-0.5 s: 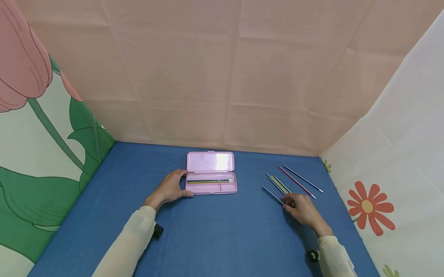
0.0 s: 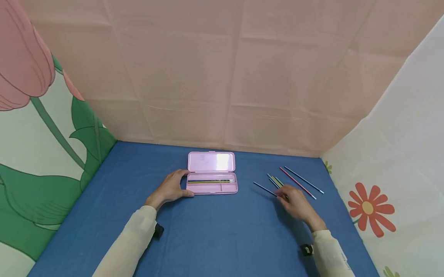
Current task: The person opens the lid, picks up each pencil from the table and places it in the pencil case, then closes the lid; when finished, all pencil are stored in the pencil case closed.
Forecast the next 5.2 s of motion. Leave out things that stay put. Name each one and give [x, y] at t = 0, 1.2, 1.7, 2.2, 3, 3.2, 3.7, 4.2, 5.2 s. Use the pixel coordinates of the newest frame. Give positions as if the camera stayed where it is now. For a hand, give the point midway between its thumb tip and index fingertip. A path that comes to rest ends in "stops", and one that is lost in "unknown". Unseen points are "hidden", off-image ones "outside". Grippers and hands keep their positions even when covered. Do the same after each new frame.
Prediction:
dark blue pencil: [273, 193] [235, 181] [223, 177] [215, 178] [209, 179] stops
right hand: [273, 196] [236, 182] [224, 178] [216, 176] [210, 178] [208, 178] [208, 178] [211, 178] [254, 191]

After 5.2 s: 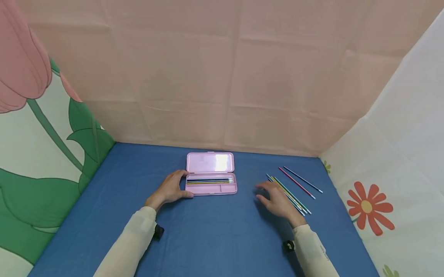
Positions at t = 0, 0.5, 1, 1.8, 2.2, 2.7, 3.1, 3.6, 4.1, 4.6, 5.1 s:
blue pencil: [285, 195] [285, 195] [285, 195] [283, 195] [282, 196] [280, 193] [277, 190] [262, 187] [240, 181] [222, 175] [215, 175]
right hand: [253, 191] [276, 195] [282, 197] [282, 200] [282, 200] [283, 198] [278, 194] [264, 189] [243, 182] [227, 176] [217, 174]

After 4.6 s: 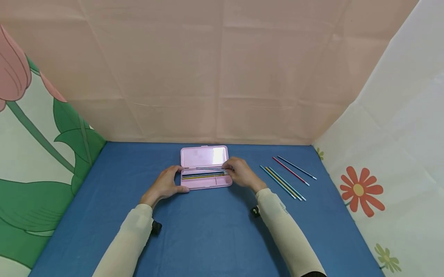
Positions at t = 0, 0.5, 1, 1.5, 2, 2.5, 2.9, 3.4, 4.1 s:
blue pencil: [216, 169] [209, 170] [204, 171] stops
right hand: [222, 169] [212, 168] [207, 169] [205, 170] [205, 170] [214, 172] [232, 177] [259, 182] [274, 184]

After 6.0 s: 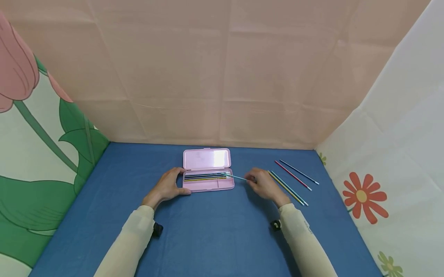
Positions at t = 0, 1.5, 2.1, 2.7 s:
light teal pencil: [241, 178] [206, 178] stops
right hand: [243, 180] [206, 177] [206, 178] [211, 176]

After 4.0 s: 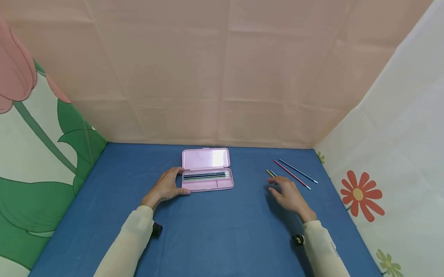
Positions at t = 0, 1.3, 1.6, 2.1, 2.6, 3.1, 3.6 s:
yellow pencil: [271, 175] [282, 189] [280, 190] [269, 188] [252, 181] [229, 177] [212, 175]
right hand: [266, 185] [280, 192] [279, 193] [273, 191] [255, 183] [233, 178] [218, 175]

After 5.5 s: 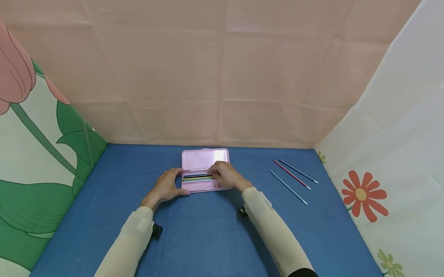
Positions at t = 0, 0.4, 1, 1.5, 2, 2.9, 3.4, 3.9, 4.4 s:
teal pencil: [289, 187] [289, 187] [289, 187] [289, 187] [289, 187] [285, 187] [284, 190] [284, 187] [274, 183]
right hand: [208, 174] [218, 173] [247, 182] [273, 187] [286, 188] [284, 189] [285, 190] [285, 188] [277, 185]

